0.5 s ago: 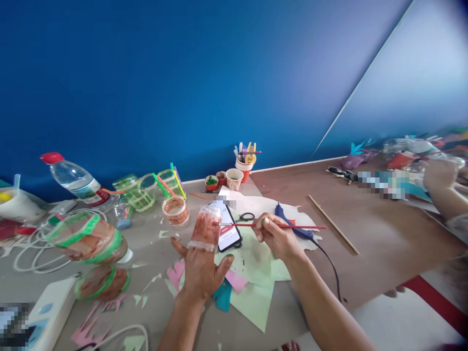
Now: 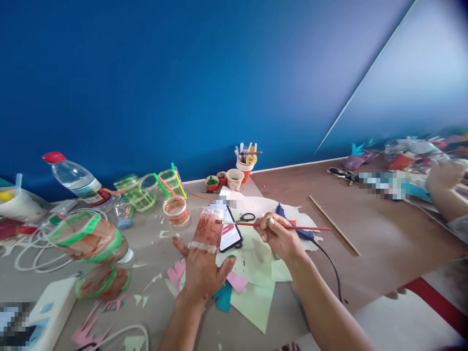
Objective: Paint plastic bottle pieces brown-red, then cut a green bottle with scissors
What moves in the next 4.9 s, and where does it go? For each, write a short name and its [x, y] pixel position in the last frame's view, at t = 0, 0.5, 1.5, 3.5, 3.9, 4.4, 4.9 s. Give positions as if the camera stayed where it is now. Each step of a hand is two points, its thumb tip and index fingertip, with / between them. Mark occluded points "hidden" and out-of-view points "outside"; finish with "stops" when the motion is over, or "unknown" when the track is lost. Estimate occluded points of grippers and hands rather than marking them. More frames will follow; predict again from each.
brown-painted clear plastic bottle piece: [209, 230] [211, 232] hidden [201, 225] stops
red paintbrush: [276, 226] [279, 225] [287, 223] [270, 232] stops
right hand: [267, 219]/[263, 230] [268, 218]/[264, 229] [278, 215]/[267, 218] [270, 224]/[265, 238] [265, 228]/[259, 240] [264, 224]/[259, 236] [263, 229]/[259, 242]

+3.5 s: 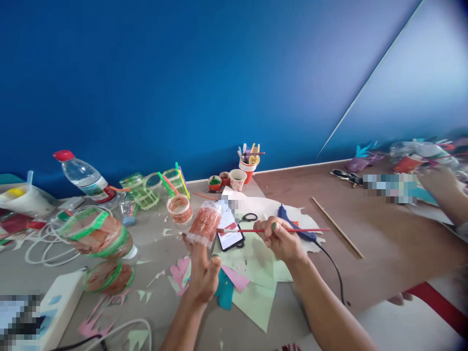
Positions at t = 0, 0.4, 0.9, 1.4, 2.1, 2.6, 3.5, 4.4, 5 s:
right hand: [273, 223]/[267, 237] [267, 227]/[261, 239] [267, 223]/[262, 235] [266, 228]/[262, 241] [265, 229]/[260, 241] [273, 222]/[267, 235] [273, 219]/[269, 232] [266, 219]/[264, 232] [267, 217]/[265, 230]

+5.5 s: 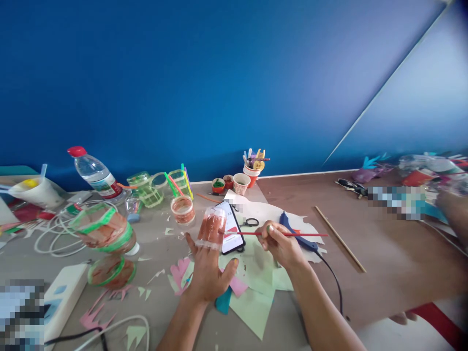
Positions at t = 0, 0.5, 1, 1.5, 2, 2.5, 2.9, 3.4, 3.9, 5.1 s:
brown-painted clear plastic bottle piece: [212, 229] [212, 231] [215, 231] [218, 234] [217, 234] [215, 233] [215, 233] [241, 250] [245, 243] [209, 226]
left hand: [230, 255]/[221, 224] [230, 253]/[223, 224] [233, 255]/[226, 239] [235, 255]/[230, 229] [232, 255]/[230, 229] [231, 254]/[227, 229] [231, 254]/[226, 226] [245, 280]/[255, 248] [248, 283]/[253, 250] [224, 254]/[216, 224]
right hand: [270, 225]/[267, 238] [272, 229]/[269, 244] [268, 234]/[265, 248] [271, 228]/[266, 241] [272, 227]/[267, 240] [272, 226]/[268, 240] [275, 226]/[271, 239] [271, 234]/[256, 215] [270, 235]/[258, 215] [274, 230]/[268, 241]

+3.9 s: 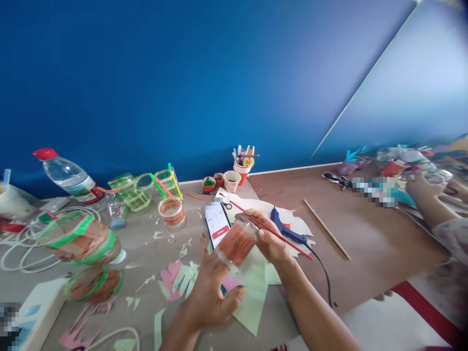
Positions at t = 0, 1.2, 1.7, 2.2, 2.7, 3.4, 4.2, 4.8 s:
brown-painted clear plastic bottle piece: [236, 243] [198, 228] [202, 230] [202, 231] [202, 230] [207, 233] stops
left hand: [240, 282]/[245, 249] [215, 255]/[205, 225] [220, 258]/[210, 227] [220, 258]/[210, 227] [220, 258]/[211, 227] [223, 257]/[219, 231] stops
right hand: [260, 233]/[248, 213] [264, 228]/[258, 239] [263, 226]/[257, 237] [263, 223]/[259, 234] [264, 225]/[259, 236] stops

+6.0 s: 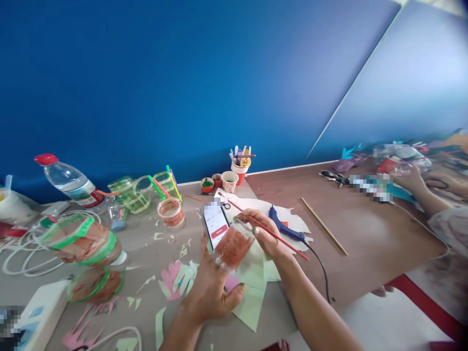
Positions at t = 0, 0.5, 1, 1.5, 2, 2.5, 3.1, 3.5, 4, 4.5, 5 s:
brown-painted clear plastic bottle piece: [234, 245] [215, 239] [199, 233] [201, 232] [200, 233] [199, 232] [197, 231] [198, 231] [193, 231] [195, 231] [198, 232]
right hand: [254, 229]/[243, 214] [279, 220]/[264, 228] [263, 222]/[256, 236] [260, 223]/[253, 235] [259, 221]/[255, 233] [258, 222]/[254, 235] [265, 225]/[259, 231] [262, 222]/[248, 224] [256, 225]/[248, 226] [255, 230]/[247, 230] [256, 227]/[248, 226]

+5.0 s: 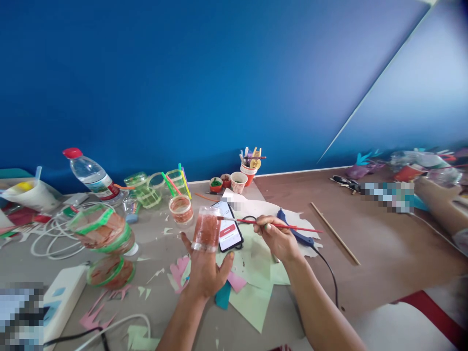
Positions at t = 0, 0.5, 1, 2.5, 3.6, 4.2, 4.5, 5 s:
brown-painted clear plastic bottle piece: [207, 229] [209, 230] [211, 231] [212, 232] [212, 231] [212, 230] [211, 230] [236, 245]
red paintbrush: [269, 224] [268, 229] [271, 227] [280, 225] [273, 235] [277, 235] [280, 230] [274, 229]
left hand: [226, 250]/[216, 222] [226, 248]/[223, 223] [226, 248]/[224, 223] [228, 250]/[224, 223] [228, 248]/[225, 224] [226, 247]/[224, 224] [227, 247]/[223, 222] [247, 272]/[249, 242]
right hand: [266, 227]/[257, 227] [262, 229]/[254, 231] [265, 226]/[256, 226] [273, 223]/[264, 225] [263, 235]/[252, 240] [263, 237]/[252, 241] [270, 228]/[260, 230] [265, 227]/[249, 215]

